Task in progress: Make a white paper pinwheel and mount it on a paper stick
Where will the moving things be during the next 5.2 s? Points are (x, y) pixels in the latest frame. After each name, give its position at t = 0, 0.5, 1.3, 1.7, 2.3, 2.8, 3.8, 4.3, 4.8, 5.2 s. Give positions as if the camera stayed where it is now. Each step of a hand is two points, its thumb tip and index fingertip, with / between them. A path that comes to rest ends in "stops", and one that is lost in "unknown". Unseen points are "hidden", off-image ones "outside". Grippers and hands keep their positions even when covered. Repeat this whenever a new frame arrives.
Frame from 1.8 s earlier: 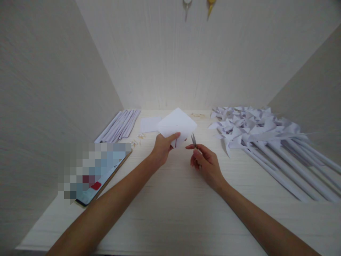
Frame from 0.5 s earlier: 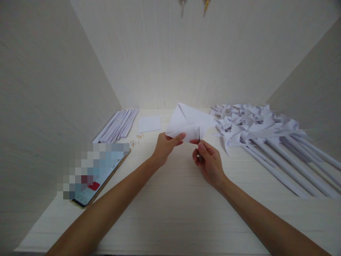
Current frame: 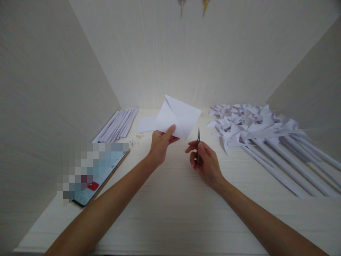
white paper square with diagonal slits: (178, 117) (179, 119) (179, 120) (179, 120) (179, 120) (180, 120) (180, 120) (180, 120) (181, 121) (184, 124)
small metal thread snips: (198, 146) (190, 153) (191, 152) (191, 152) (191, 152) (191, 151) stops
left hand: (177, 125)/(178, 126) (178, 125)/(178, 128) (178, 126)/(179, 129) (177, 127)/(179, 130) (179, 127)/(179, 130) (179, 127)/(179, 130) (179, 127)/(179, 130) (181, 128)/(180, 130) (183, 131)/(181, 132) (185, 133)/(183, 138)
right hand: (198, 143)/(190, 146) (189, 148)/(183, 156) (190, 148)/(184, 155) (190, 148)/(185, 155) (189, 148)/(184, 155) (189, 149)/(185, 156) (189, 149)/(188, 158) stops

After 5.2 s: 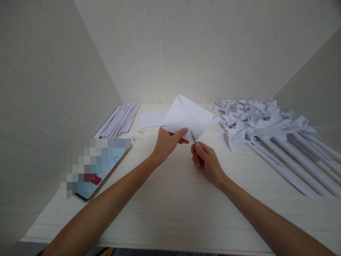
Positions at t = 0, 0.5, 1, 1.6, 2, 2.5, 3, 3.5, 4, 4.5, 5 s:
white paper square with diagonal slits: (188, 119) (189, 120) (190, 120) (191, 123) (191, 123) (182, 117) (184, 119) (183, 125) (184, 131) (193, 123) (180, 113)
small metal thread snips: (196, 145) (196, 145) (197, 145) (198, 145) (198, 145) (197, 146) (207, 141) (204, 141) (213, 137) (209, 141) (198, 144)
left hand: (189, 128)/(187, 133) (189, 129)/(188, 134) (191, 131)/(189, 135) (191, 133)/(189, 137) (192, 133)/(190, 137) (185, 127)/(183, 128) (189, 128)/(186, 129) (190, 133)/(187, 128) (186, 138)/(186, 132) (188, 130)/(187, 129) (180, 121)/(178, 121)
right hand: (195, 144)/(192, 153) (195, 144)/(194, 155) (195, 143)/(194, 154) (196, 143)/(194, 153) (196, 142)/(195, 153) (196, 143)/(193, 152) (194, 142)/(195, 143) (191, 145)/(192, 150) (200, 139)/(204, 143) (193, 143)/(201, 151) (200, 139)/(189, 147)

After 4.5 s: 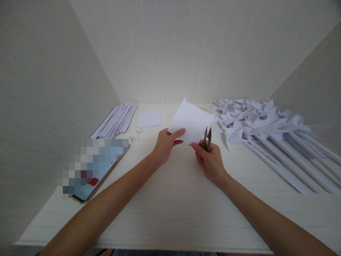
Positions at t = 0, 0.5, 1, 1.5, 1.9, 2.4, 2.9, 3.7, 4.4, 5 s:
white paper square with diagonal slits: (191, 123) (178, 113) (177, 111) (179, 114) stops
small metal thread snips: (207, 140) (196, 143) (193, 147) stops
left hand: (186, 130)/(185, 129) (178, 121)/(176, 120) (176, 119)/(175, 120) (178, 122)/(177, 123) stops
right hand: (191, 143)/(199, 151) (198, 139)/(187, 147) (193, 143)/(187, 153) (191, 144)/(187, 154) stops

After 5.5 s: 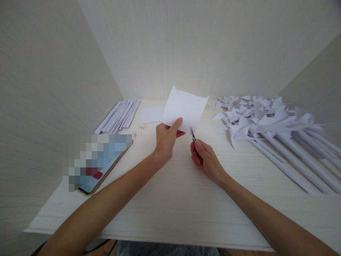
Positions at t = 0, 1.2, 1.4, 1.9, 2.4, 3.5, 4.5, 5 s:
white paper square with diagonal slits: (184, 110) (185, 109) (185, 109) (184, 112) (190, 116) (192, 119) (191, 120) (180, 118)
small metal thread snips: (196, 143) (195, 142) (195, 142) (195, 142) (200, 140) (199, 141) (199, 140) (209, 133)
left hand: (184, 118)/(182, 121) (184, 118)/(182, 121) (184, 118)/(182, 121) (185, 120)/(184, 122) (190, 125)/(190, 128) (191, 127)/(191, 131) (191, 127)/(190, 132) (180, 125)/(178, 124)
right hand: (194, 140)/(193, 152) (194, 140)/(196, 154) (194, 140)/(196, 154) (195, 140)/(196, 154) (198, 138)/(195, 151) (197, 138)/(197, 153) (197, 138)/(196, 152) (198, 137)/(199, 142)

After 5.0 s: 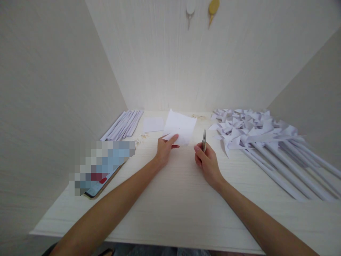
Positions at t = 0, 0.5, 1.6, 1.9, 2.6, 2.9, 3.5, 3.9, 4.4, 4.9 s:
white paper square with diagonal slits: (180, 128) (189, 132) (178, 133) (181, 133) (182, 133) (183, 133) (183, 137) (174, 130) stops
small metal thread snips: (204, 142) (207, 146) (201, 146) (202, 146) (202, 145) (202, 145) (205, 144) (197, 149) (194, 148) (193, 148)
left hand: (179, 134)/(178, 133) (193, 146)/(194, 143) (189, 139)/(190, 138) (191, 139)/(192, 139) (193, 141)/(194, 140) (192, 142)/(194, 139) (193, 143)/(188, 137) (185, 131)/(183, 130) (189, 134)/(185, 133) (188, 134)/(185, 133)
right hand: (195, 145)/(196, 150) (195, 147)/(199, 153) (190, 150)/(190, 151) (189, 150)/(191, 151) (190, 149)/(191, 152) (190, 148)/(192, 153) (191, 148)/(195, 152) (197, 145)/(190, 154) (193, 147)/(193, 160) (192, 147)/(194, 161)

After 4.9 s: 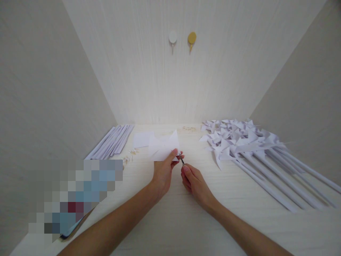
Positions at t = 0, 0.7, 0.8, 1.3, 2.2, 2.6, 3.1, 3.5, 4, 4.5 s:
white paper square with diagonal slits: (164, 146) (175, 147) (172, 147) (178, 148) (180, 153) (175, 148) stops
small metal thread snips: (184, 164) (198, 161) (198, 161) (195, 163) (209, 156) (194, 161) (193, 162) (195, 161) stops
left hand: (178, 149)/(175, 148) (185, 158)/(184, 156) (182, 156)/(182, 153) (185, 158)/(184, 151) (183, 162)/(183, 155) (183, 158)/(181, 150) (179, 154)/(176, 154) (181, 157)/(178, 156) (181, 157)/(178, 158) (183, 157)/(177, 148)
right hand: (182, 164)/(185, 178) (183, 163)/(188, 168) (183, 164)/(186, 166) (180, 166)/(192, 173) (195, 156)/(198, 160) (181, 165)/(188, 171) (180, 166)/(181, 170) (181, 167)/(182, 168) (179, 168)/(182, 168) (180, 165)/(185, 168)

